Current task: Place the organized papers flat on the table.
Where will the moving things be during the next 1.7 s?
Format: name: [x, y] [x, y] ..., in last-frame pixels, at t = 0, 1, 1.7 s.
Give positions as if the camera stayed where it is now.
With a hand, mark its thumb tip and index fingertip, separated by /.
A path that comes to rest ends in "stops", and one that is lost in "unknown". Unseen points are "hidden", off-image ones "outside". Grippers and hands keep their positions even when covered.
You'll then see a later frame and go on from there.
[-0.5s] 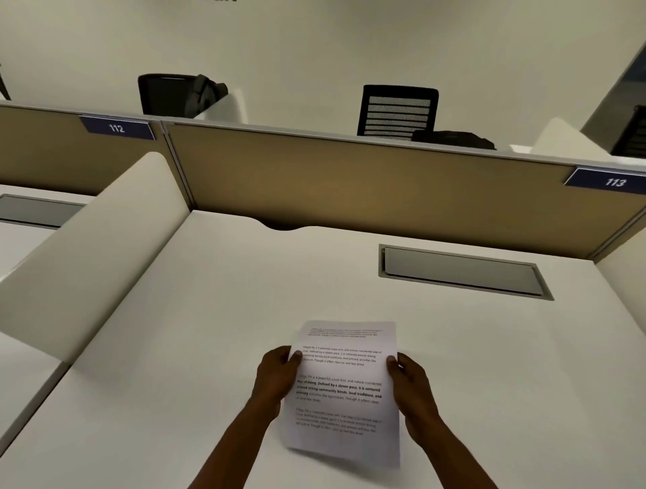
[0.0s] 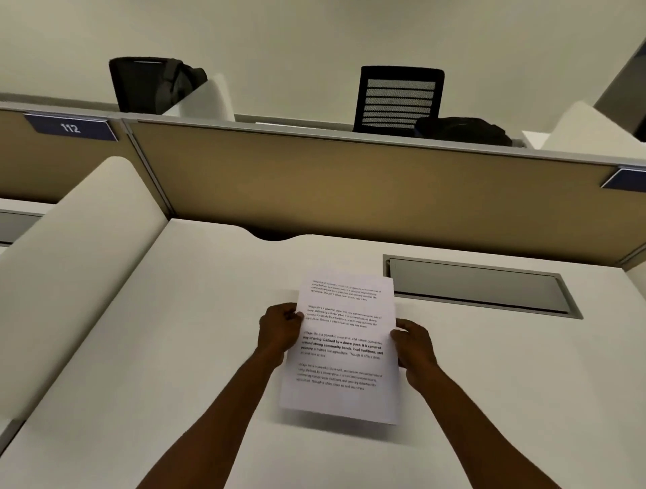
stack of printed white papers: [343, 345] [341, 293] [339, 293]
left hand: [299, 315]/[305, 312] [318, 265]/[298, 269] [312, 270]/[296, 269]
right hand: [395, 337]/[384, 323] [378, 296]/[377, 299] [373, 295]/[379, 293]

